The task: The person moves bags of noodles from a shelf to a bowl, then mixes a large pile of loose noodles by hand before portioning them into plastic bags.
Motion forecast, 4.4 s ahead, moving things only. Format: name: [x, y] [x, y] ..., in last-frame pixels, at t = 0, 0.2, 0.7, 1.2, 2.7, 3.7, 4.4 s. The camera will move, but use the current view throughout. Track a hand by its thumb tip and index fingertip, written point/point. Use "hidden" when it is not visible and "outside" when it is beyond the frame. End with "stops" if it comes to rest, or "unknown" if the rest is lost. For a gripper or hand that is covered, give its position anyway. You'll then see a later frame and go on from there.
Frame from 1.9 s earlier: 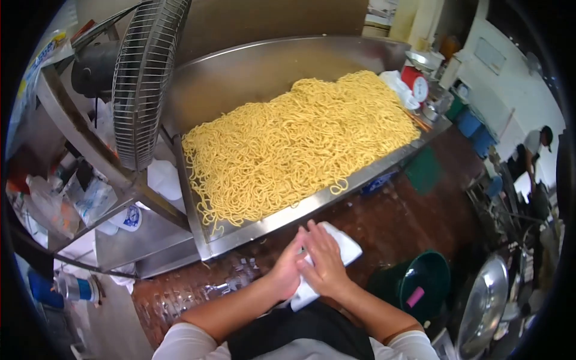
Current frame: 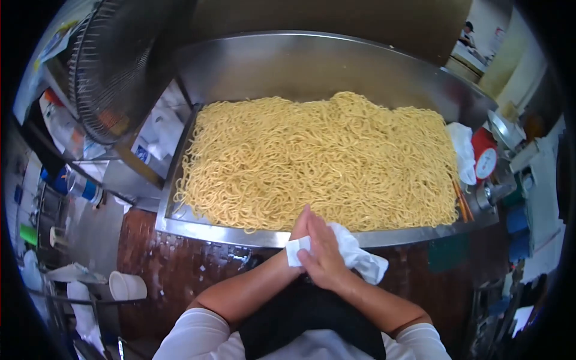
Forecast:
white plastic bag: [349, 254] [309, 251] [194, 262] [217, 266] [274, 257] [364, 277] [402, 275]
small noodle scrap: hidden hidden hidden hidden [375, 178] [420, 303] [414, 310]
left hand: [307, 209]/[337, 212] [287, 230]/[299, 229] [167, 247]/[169, 240] [211, 258]/[214, 256] [280, 238]/[282, 240] [370, 259]/[367, 261] [400, 256]/[399, 259]
right hand: [304, 244]/[317, 214] [331, 224]/[331, 223] [302, 210]/[301, 201] [357, 142]/[359, 149] [374, 164]/[369, 161] [424, 309]/[423, 303] [423, 315]/[423, 310]

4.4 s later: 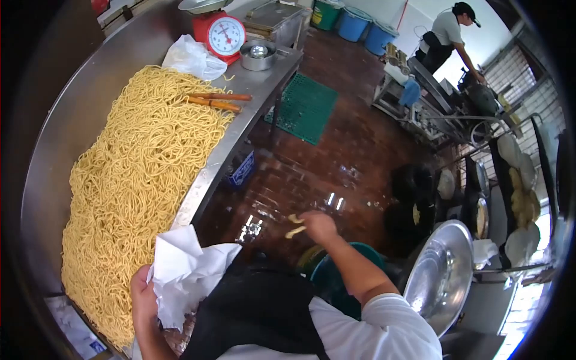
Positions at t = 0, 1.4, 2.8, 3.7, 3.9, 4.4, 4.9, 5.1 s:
white plastic bag: [187, 272] [147, 278] [84, 291] [82, 304] [81, 297] [84, 272] [74, 265] [93, 311]
bunch of yellow noodles: [112, 256] [112, 256] [112, 256] [112, 256] [112, 256] [112, 256] [130, 264] [137, 251]
left hand: [159, 270]/[163, 271] [115, 293]/[115, 283] [95, 307]/[95, 297] [92, 267]/[86, 257] [92, 286]/[96, 281] [103, 289]/[111, 287] [100, 304]/[106, 292] [90, 315]/[94, 306]
right hand: [310, 221]/[305, 216] [184, 237]/[184, 238] [47, 247]/[49, 245] unknown

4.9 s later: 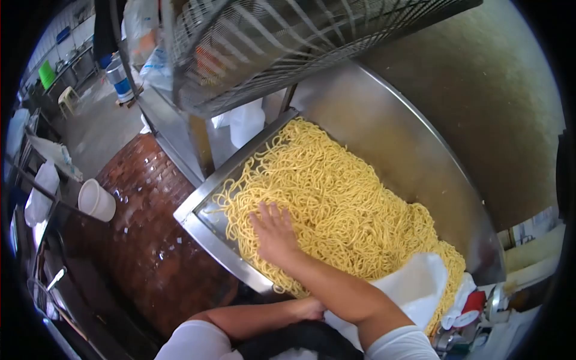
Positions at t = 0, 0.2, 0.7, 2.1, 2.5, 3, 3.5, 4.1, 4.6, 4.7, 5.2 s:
white plastic bag: [407, 292] [356, 302] [350, 292] [341, 295] [373, 282] [341, 293] [329, 294] [354, 295] [311, 288] [325, 296] [359, 330]
bunch of yellow noodles: [301, 220] [307, 217] [316, 208] [311, 200] [420, 150] [360, 233] [295, 223] [368, 245] [354, 256] [345, 256] [357, 254]
left hand: [347, 292]/[353, 298] [340, 277]/[350, 288] [319, 260]/[332, 266] [302, 256]/[317, 261] [315, 235]/[333, 238] [333, 226]/[335, 227] [301, 271]/[311, 271] [400, 190]/[405, 197] [354, 249]/[350, 226] [363, 248]/[360, 227] [350, 315]/[360, 283]
right hand: [266, 241]/[268, 204] [323, 206]/[338, 179] [333, 199]/[344, 194] [341, 181]/[341, 181] [480, 108]/[466, 98] [355, 292]/[341, 281] [312, 223]/[316, 196] [347, 286]/[344, 269] [312, 291]/[301, 284] [345, 298]/[336, 290] [438, 214]/[440, 208]

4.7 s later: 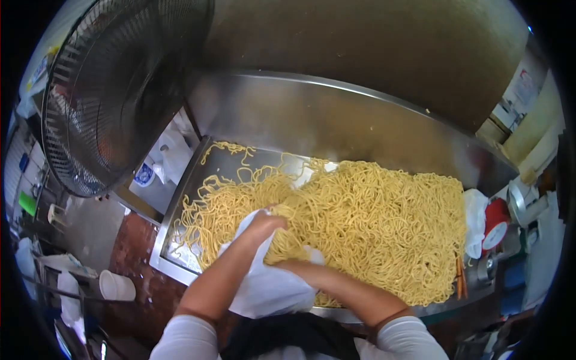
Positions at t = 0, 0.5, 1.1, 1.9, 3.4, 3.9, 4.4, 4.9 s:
white plastic bag: [272, 286] [277, 314] [268, 312] [236, 292] [251, 296] [245, 301] [222, 271] [252, 291]
bunch of yellow noodles: [288, 241] [294, 237] [248, 284] [286, 247] [286, 210] [255, 261] [279, 263] [274, 265]
left hand: [285, 227]/[283, 208] [246, 300]/[258, 266] [227, 320]/[233, 307] [275, 240]/[283, 207] [205, 286]/[211, 284] [213, 236]/[231, 237] [279, 268]/[275, 236] [278, 243]/[288, 220]
right hand: [271, 284]/[261, 278] [361, 152]/[361, 145] [307, 243]/[281, 213] [204, 260]/[196, 252] [328, 150]/[328, 146] [274, 261]/[270, 246] [208, 299]/[200, 288] [299, 265]/[291, 245]

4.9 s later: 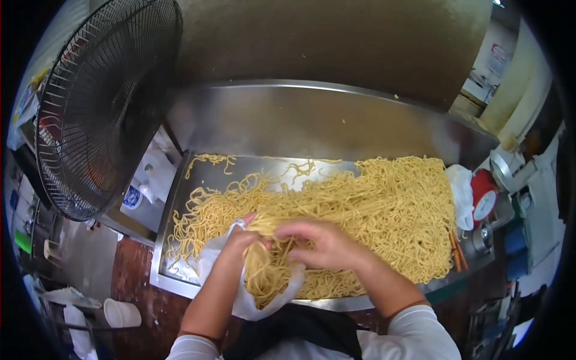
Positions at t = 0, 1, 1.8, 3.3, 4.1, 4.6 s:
white plastic bag: [250, 290] [244, 299] [235, 304] [245, 293] [228, 295] [224, 294]
bunch of yellow noodles: [267, 261] [231, 264] [230, 271] [244, 254] [220, 271] [219, 272]
left hand: [267, 240]/[274, 217] [192, 288]/[187, 284] [188, 276]/[193, 265] [240, 263]/[245, 245] [188, 274]/[185, 265] [195, 281]/[189, 271]
right hand: [290, 256]/[279, 239] [378, 172]/[381, 159] [276, 270]/[272, 250] [252, 203]/[246, 194] [370, 183]/[371, 174] [194, 233]/[202, 232]

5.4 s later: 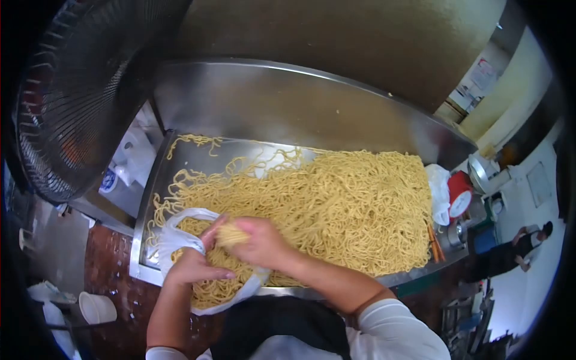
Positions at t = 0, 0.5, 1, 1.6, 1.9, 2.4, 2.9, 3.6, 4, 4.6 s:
white plastic bag: [207, 270] [216, 286] [208, 291] [210, 287] [218, 282] [213, 282] [202, 285] [155, 305] [175, 286] [158, 287]
bunch of yellow noodles: [220, 274] [211, 251] [213, 266] [211, 264] [219, 266] [215, 266] [202, 271] [165, 263] [141, 286] [156, 267]
left hand: [232, 272]/[225, 222] [181, 228]/[189, 210] [203, 246]/[206, 231] [191, 267]/[190, 248] [188, 270]/[182, 262] [180, 282]/[174, 277] [170, 274]/[166, 251] [106, 242]/[127, 237] [94, 281]/[110, 277] [83, 269]/[98, 242]
right hand: [231, 248]/[229, 239] [244, 250]/[248, 238] [231, 235]/[242, 236] [235, 248]/[247, 239] [270, 236]/[281, 230] [285, 199]/[299, 206] [254, 206]/[261, 198] [169, 269]/[161, 255] [179, 227]/[192, 223] [257, 238]/[255, 233]

